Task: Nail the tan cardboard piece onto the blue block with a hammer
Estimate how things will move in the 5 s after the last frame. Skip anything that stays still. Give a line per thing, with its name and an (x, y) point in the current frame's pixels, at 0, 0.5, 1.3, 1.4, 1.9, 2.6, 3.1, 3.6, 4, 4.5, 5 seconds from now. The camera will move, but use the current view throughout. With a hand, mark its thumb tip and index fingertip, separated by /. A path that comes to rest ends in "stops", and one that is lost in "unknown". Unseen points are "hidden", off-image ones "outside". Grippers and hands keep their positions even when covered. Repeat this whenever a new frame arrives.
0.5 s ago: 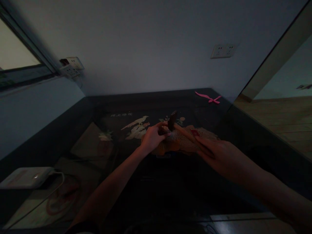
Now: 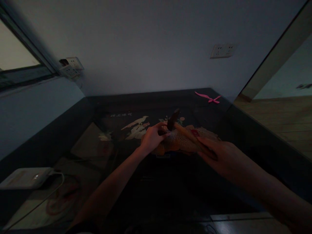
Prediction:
claw hammer with wooden handle: (190, 136) (200, 141) (211, 160) (212, 161) (212, 159) (213, 160) (215, 158) (214, 156) (210, 136) (198, 132) (195, 136)
small metal nail: hidden hidden (149, 179) (149, 179) (151, 177) (149, 156) (173, 132) (172, 134) stops
left hand: (170, 134)/(169, 127) (168, 134)/(169, 125) (141, 180)/(143, 176) (142, 180)/(143, 176) (145, 175)/(146, 176) (145, 156)/(143, 152) (172, 127)/(171, 126) (173, 131)/(173, 130) (172, 134)/(174, 130) stops
right hand: (199, 151)/(192, 144) (206, 160)/(197, 150) (214, 182)/(207, 167) (215, 181)/(209, 167) (215, 183)/(207, 167) (214, 182)/(208, 167) (217, 182)/(209, 166) (215, 177)/(209, 162) (211, 158)/(205, 143) (205, 150)/(196, 139) (204, 153)/(192, 140)

